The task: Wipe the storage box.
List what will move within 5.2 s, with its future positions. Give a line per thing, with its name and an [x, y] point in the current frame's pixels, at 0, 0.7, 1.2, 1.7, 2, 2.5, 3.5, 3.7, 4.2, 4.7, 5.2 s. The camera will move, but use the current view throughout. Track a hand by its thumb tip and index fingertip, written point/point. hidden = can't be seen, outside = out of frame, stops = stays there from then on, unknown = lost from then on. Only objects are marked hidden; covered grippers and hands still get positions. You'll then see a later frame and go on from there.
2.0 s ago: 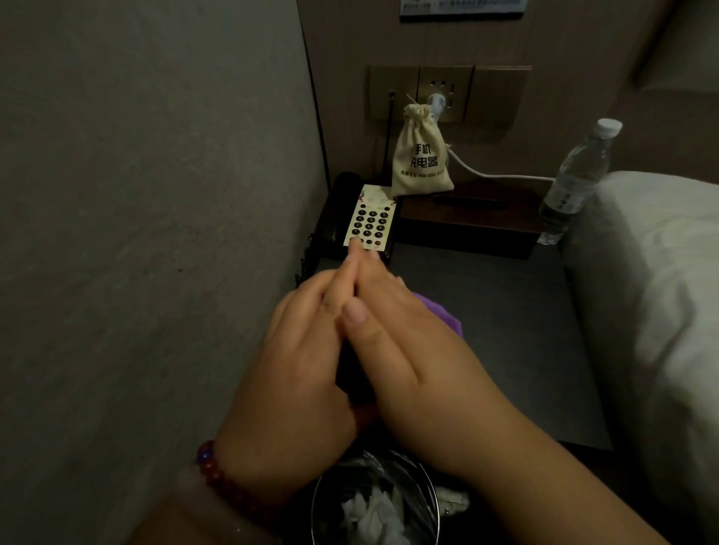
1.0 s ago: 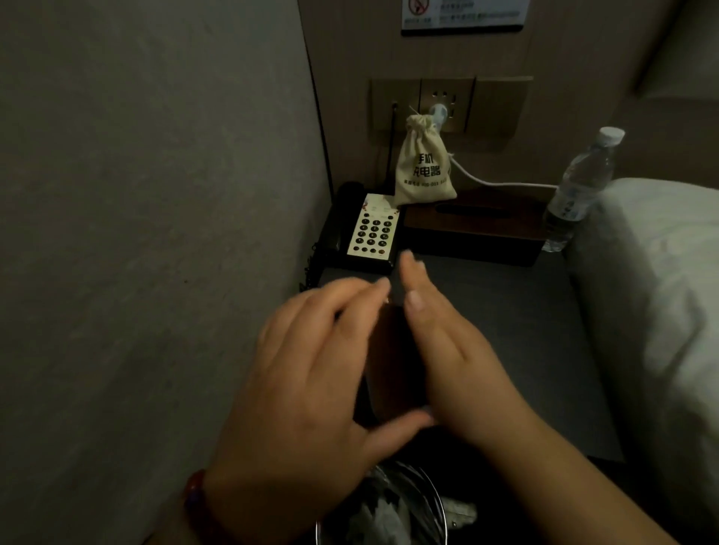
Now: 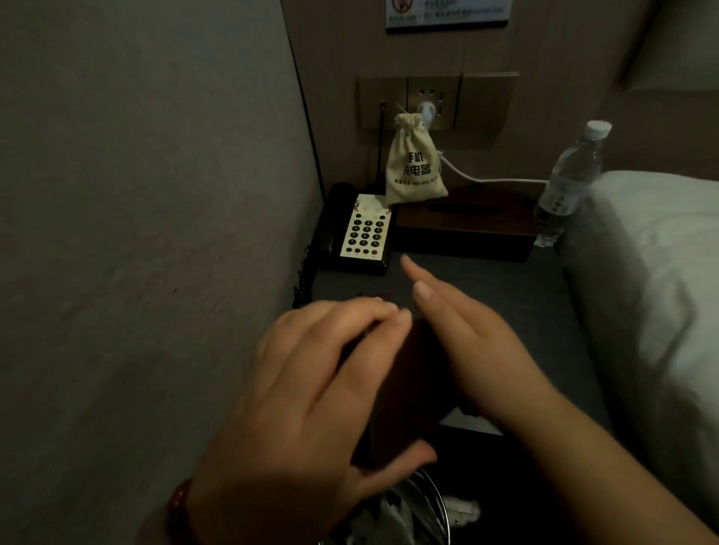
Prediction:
dark two-compartment storage box: [368, 357] [361, 346] [368, 317] [379, 324] [368, 320] [354, 347] [319, 297] [325, 292] [314, 274] [317, 273] [370, 285]
purple and gray cloth: hidden hidden [445, 365] [422, 345] [404, 318] [423, 392] [473, 351] [458, 344] stops
brown floral tea bag: hidden hidden hidden hidden hidden hidden [367, 324] [367, 324] [367, 324] [383, 305] [469, 298]
blue floral tea bag: hidden hidden hidden hidden hidden hidden hidden hidden hidden [360, 314] [434, 303]

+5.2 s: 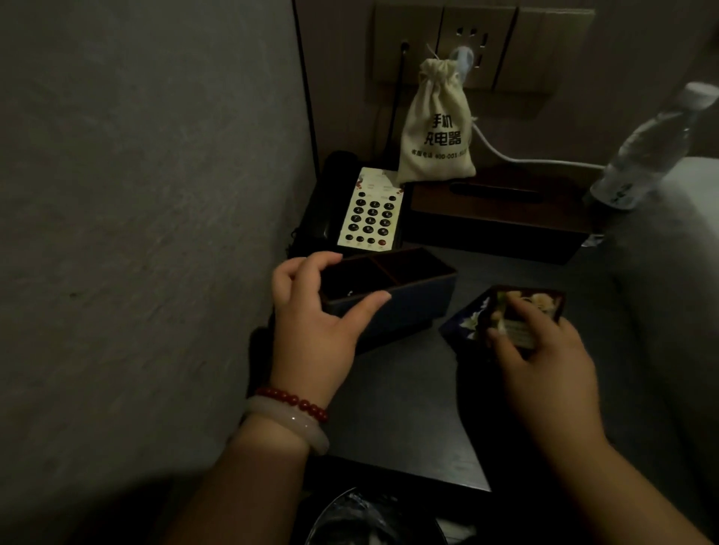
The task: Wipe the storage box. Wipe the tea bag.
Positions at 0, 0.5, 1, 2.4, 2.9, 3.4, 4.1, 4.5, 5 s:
dark two-compartment storage box: [388, 292] [407, 287] [400, 284] [409, 280] [400, 276] [396, 267] [389, 259] [404, 295] [390, 294]
brown floral tea bag: [526, 317] [566, 294] [554, 296] [428, 369] stops
blue floral tea bag: [472, 320] [517, 280] [504, 283] hidden hidden [471, 391] stops
tiny pale scrap: [349, 293] [349, 293] [349, 293] hidden hidden hidden [415, 252] [470, 418] [455, 539]
left hand: [386, 297]/[347, 257] [402, 303]/[367, 255] [387, 303]/[362, 264] [392, 320]/[359, 246] [368, 318]/[363, 241] [369, 307]/[362, 242] [388, 308]/[326, 226] [393, 328]/[347, 256] [369, 309]/[331, 249]
right hand: [493, 329]/[506, 286] [545, 290]/[567, 248] [530, 294]/[555, 250] [407, 297]/[404, 280] [377, 267]/[377, 275] [371, 255]/[372, 268] [421, 253]/[416, 259] [471, 435]/[467, 425] outside

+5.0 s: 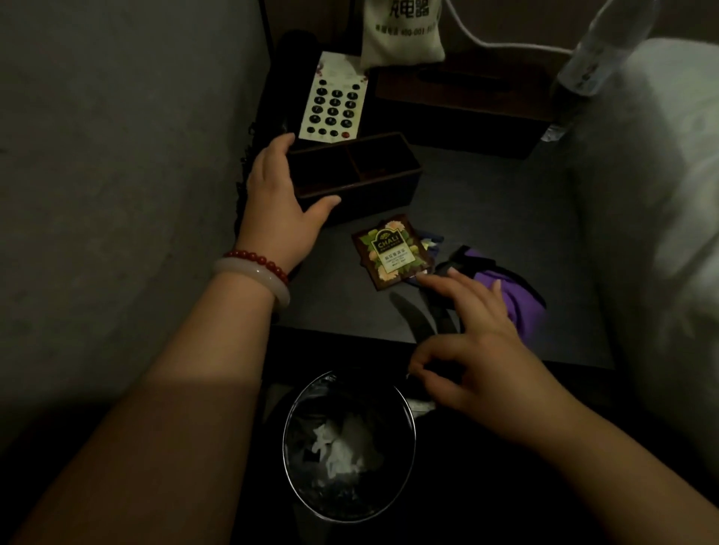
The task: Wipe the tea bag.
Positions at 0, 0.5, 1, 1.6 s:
purple and gray cloth: [500, 292] [500, 292] [500, 292] [467, 271]
left hand: [333, 196]/[290, 132] [326, 194]/[284, 128] [339, 172]/[316, 119] [416, 269]/[403, 215]
right hand: [415, 379]/[407, 378] [379, 399]/[378, 397] [381, 385]/[376, 383] [452, 303]/[444, 255]

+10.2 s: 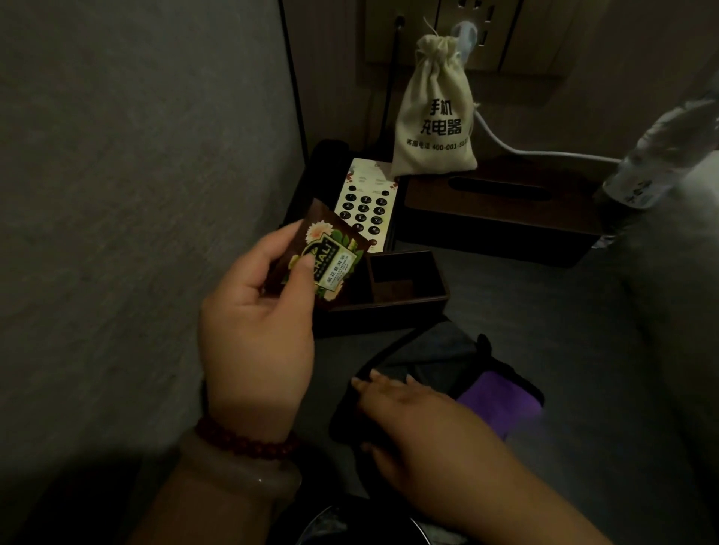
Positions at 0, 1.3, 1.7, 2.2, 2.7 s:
purple and gray cloth: [449, 382] [449, 387] [452, 383] [560, 333] [561, 353]
brown floral tea bag: [322, 256] [342, 270] stops
left hand: [306, 252]/[304, 215] [326, 257]/[332, 238] [327, 272]/[327, 226] [405, 345]/[400, 306] [426, 332]/[423, 297]
right hand: [358, 432]/[333, 386] [354, 441]/[346, 400] [379, 417]/[357, 396] [632, 277]/[637, 255] [476, 359]/[478, 309]

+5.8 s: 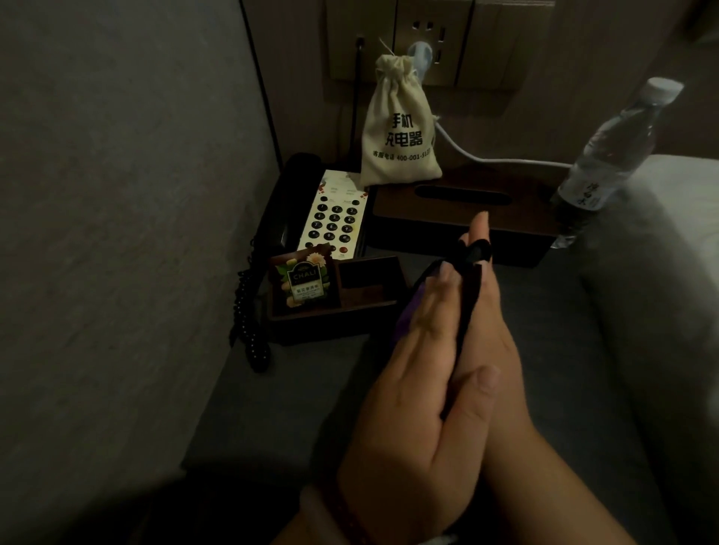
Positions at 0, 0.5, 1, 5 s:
purple and gray cloth: hidden hidden [459, 318] [394, 405]
blue floral tea bag: hidden hidden [422, 294] [406, 317]

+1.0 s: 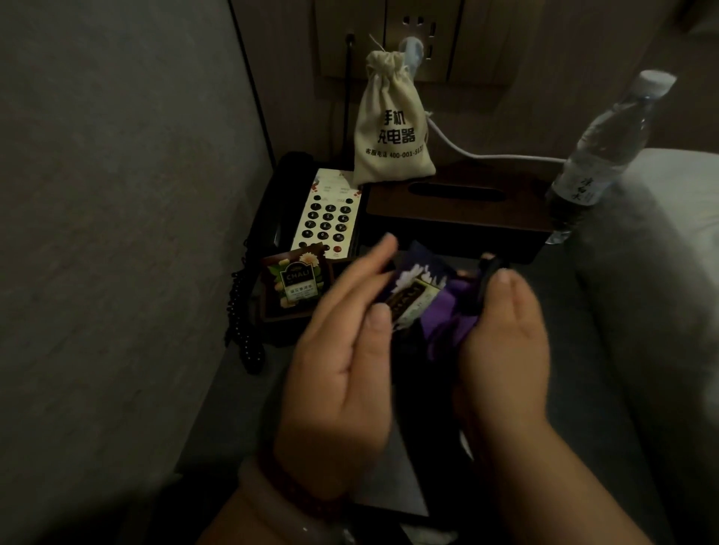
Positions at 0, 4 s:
purple and gray cloth: [452, 317] [387, 406]
blue floral tea bag: [412, 294] [398, 317]
left hand: [386, 300]/[420, 246] [440, 321]/[423, 230]
right hand: [505, 305]/[486, 290] [390, 319]/[363, 288]

